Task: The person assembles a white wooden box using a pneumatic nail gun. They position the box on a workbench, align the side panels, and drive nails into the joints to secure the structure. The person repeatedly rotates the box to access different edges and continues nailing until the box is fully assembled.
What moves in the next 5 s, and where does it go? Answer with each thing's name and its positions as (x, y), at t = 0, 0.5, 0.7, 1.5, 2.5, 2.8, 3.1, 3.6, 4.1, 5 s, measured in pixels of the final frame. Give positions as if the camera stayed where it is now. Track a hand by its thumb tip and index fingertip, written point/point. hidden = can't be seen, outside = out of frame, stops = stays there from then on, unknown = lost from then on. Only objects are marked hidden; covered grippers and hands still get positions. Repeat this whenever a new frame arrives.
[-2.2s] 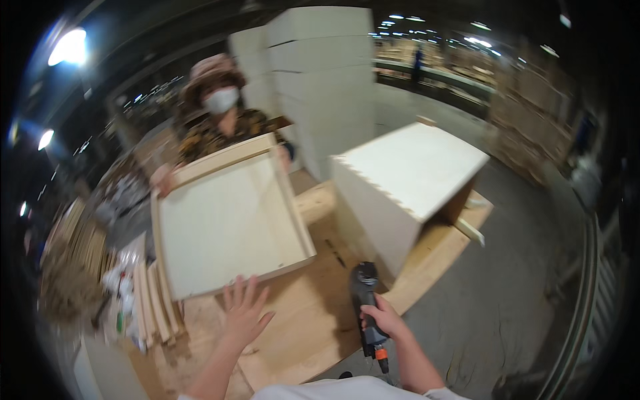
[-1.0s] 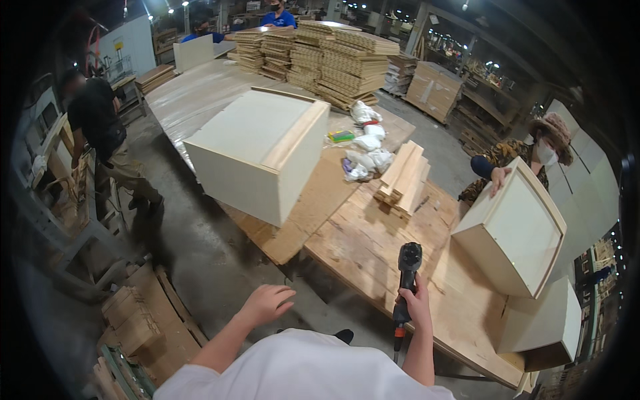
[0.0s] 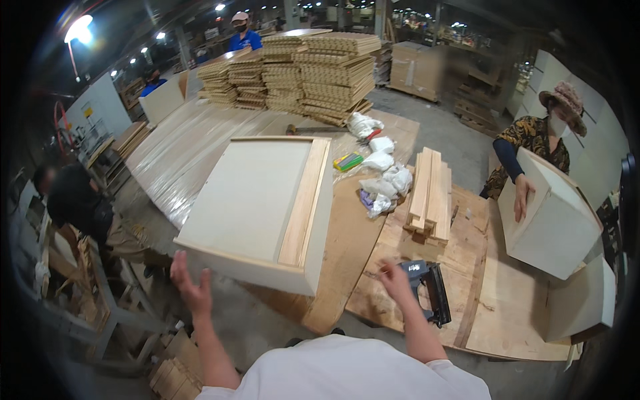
white wooden box with wide slat: (262, 210) (276, 211) (276, 211) (271, 199) (522, 309) (525, 355) (524, 346) (539, 293) (539, 289) (537, 308)
left hand: (208, 269)/(185, 252) (177, 219)/(189, 211) (175, 201)/(191, 192) (195, 194)/(199, 182) (418, 200)/(457, 195) (538, 256)/(533, 266) (533, 255)/(526, 259) (416, 291)/(416, 289) (367, 312)/(367, 306) (228, 360)/(226, 361)
right hand: (379, 273)/(382, 261) (332, 245)/(334, 241) (335, 251)/(335, 250) (315, 244)/(306, 244) (457, 365)/(451, 347) outside/(469, 390) (482, 396)/(485, 382) (513, 339)/(507, 340) (537, 339)/(548, 328) (413, 287)/(432, 267)

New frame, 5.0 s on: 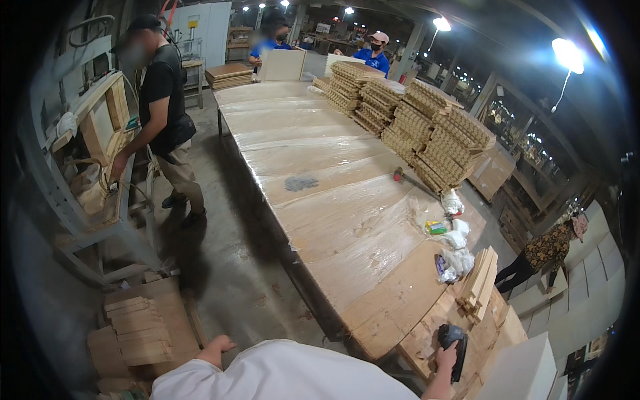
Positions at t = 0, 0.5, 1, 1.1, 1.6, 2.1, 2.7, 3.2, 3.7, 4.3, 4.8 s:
white wooden box with dovetail joints: hidden hidden hidden hidden hidden hidden (140, 145) (140, 145) (140, 145) (140, 145) (348, 172)
left hand: (242, 347)/(236, 346) (240, 356)/(236, 356) (286, 353)/(278, 352) (291, 364)/(283, 363) (297, 366)/(290, 365) (279, 375)/(272, 374) (283, 372)/(276, 370) (278, 383)/(275, 378) (277, 379)/(270, 377) (275, 269)/(265, 259) (263, 202)/(262, 202)

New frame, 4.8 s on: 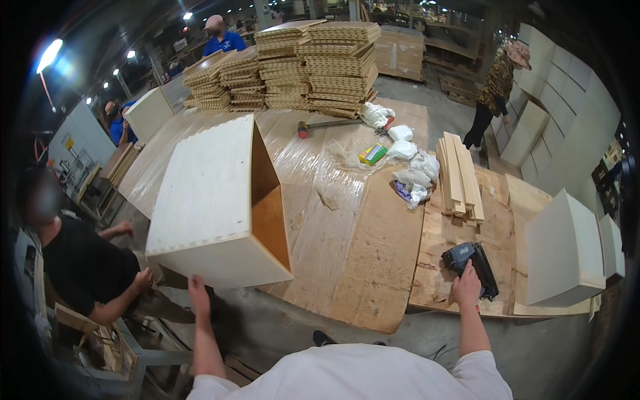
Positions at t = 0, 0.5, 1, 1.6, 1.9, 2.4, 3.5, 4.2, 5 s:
pneumatic nail gun: (470, 268) (468, 267) (485, 262) (484, 221) (481, 225) (454, 244) (338, 306) (430, 332) (391, 206)
white wooden box with dovetail joints: (218, 205) (319, 214) (339, 266) (294, 292) (284, 298) (275, 300) (241, 302) (241, 302) (252, 248)
left hand: (196, 271)/(198, 269) (317, 277)/(305, 268) (314, 324)/(307, 313) (316, 321)/(308, 308) (316, 321)/(308, 308) (316, 320)/(308, 306) (310, 333)/(300, 332) (244, 254)/(245, 255) (210, 304)/(213, 304)
right hand: (459, 277)/(472, 258) (456, 279)/(469, 257) (484, 268)/(483, 251) (493, 212)/(479, 202) (489, 214)/(477, 205) (472, 251)/(455, 231) (371, 333)/(354, 304) (443, 366)/(438, 330) (398, 218)/(395, 200)

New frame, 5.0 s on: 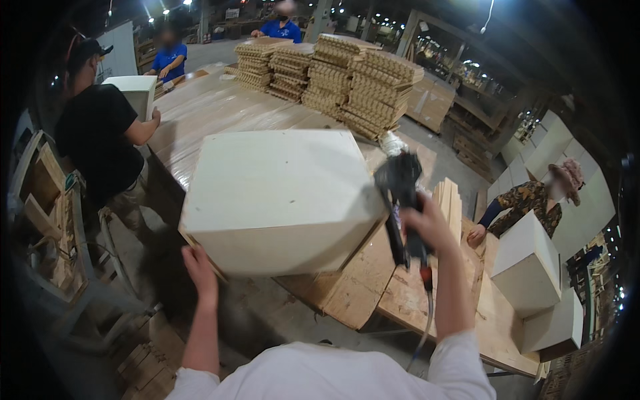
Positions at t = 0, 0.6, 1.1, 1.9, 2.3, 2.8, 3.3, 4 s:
pneumatic nail gun: (402, 205) (480, 211) (486, 264) (461, 262) (435, 260) (380, 257) (366, 257) (473, 303)
white wooden box with dovetail joints: (280, 200) (356, 216) (346, 217) (346, 217) (346, 217) (346, 217) (346, 217) (372, 226)
left hand: (202, 244)/(204, 247) (395, 317)/(391, 314) (342, 322)/(342, 319) (296, 311)/(300, 307) (286, 310)/(290, 305) (260, 310)/(263, 304) (256, 307)/(259, 301) (319, 303)/(319, 294)
right hand: (405, 215)/(405, 202) (490, 214)/(486, 202) (500, 271)/(490, 265) (480, 281)/(466, 260) (458, 287)/(447, 265) (402, 294)/(395, 267) (383, 289)/(376, 260) (470, 303)/(476, 296)

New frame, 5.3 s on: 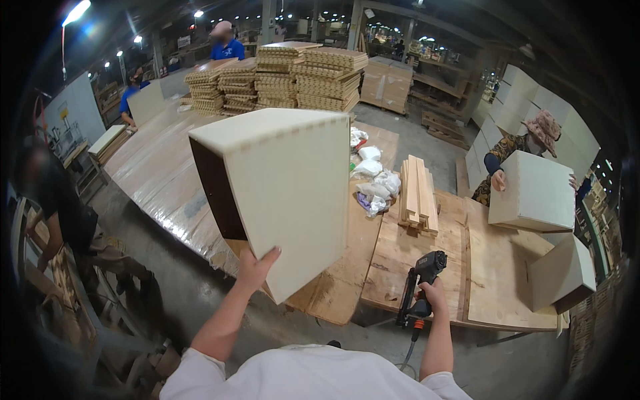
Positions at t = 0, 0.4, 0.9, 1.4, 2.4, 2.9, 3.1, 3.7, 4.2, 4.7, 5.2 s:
pneumatic nail gun: (421, 288) (418, 281) (418, 223) (402, 225) (275, 257) (279, 256) (405, 252) (446, 270) (452, 269) (460, 264) (426, 215)
white wooden box with dovetail joints: (275, 195) (277, 224) (285, 222) (285, 222) (266, 222) (266, 223) (282, 220) (233, 248) (235, 220) (248, 211) (299, 212)
left hand: (270, 248)/(267, 242) (222, 197)/(234, 198) (221, 193)/(240, 195) (221, 192)/(242, 194) (223, 191)/(245, 191) (216, 204)/(247, 200) (213, 235)/(248, 241) (175, 267)/(189, 252) (256, 180)/(252, 168) (213, 260)/(196, 239) (260, 289)/(252, 282)
right hand: (419, 283)/(423, 278) (423, 279)/(426, 272) (437, 225)/(427, 207) (412, 231)/(408, 215) (306, 282)/(296, 256) (313, 283)/(303, 253) (425, 274)/(413, 234) (460, 286)/(453, 256) (461, 286)/(458, 254) (475, 278)/(469, 244) (440, 212)/(435, 202)

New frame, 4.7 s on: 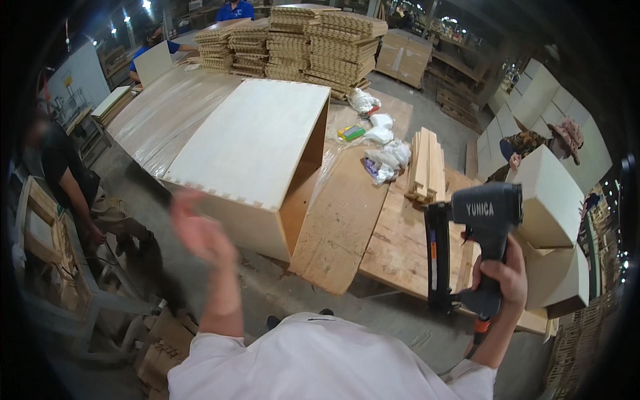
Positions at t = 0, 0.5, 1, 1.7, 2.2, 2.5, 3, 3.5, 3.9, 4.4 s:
pneumatic nail gun: (472, 248) (444, 187) (433, 182) (390, 176) (368, 172) (343, 168) (297, 176) (451, 223) (426, 243) (424, 248)
white wooden box with dovetail joints: (250, 165) (306, 173) (302, 170) (294, 170) (292, 170) (292, 168) (282, 165) (304, 173) (295, 168) (306, 176)
left hand: (208, 217)/(191, 195) (258, 251)/(251, 243) (266, 259)/(259, 244) (266, 258)/(259, 247) (267, 256)/(260, 247) (269, 257)/(260, 254) (271, 256)/(261, 255) (260, 257)/(257, 249) (231, 231)/(237, 231) (238, 144)/(247, 144)
right hand: (486, 267)/(483, 228) (461, 186)/(455, 175) (441, 180)/(439, 175) (409, 186)/(406, 175) (387, 189)/(384, 177) (370, 190)/(366, 171) (326, 209)/(322, 184) (456, 222)/(452, 214) (416, 247)/(430, 233) (377, 241)/(378, 230)

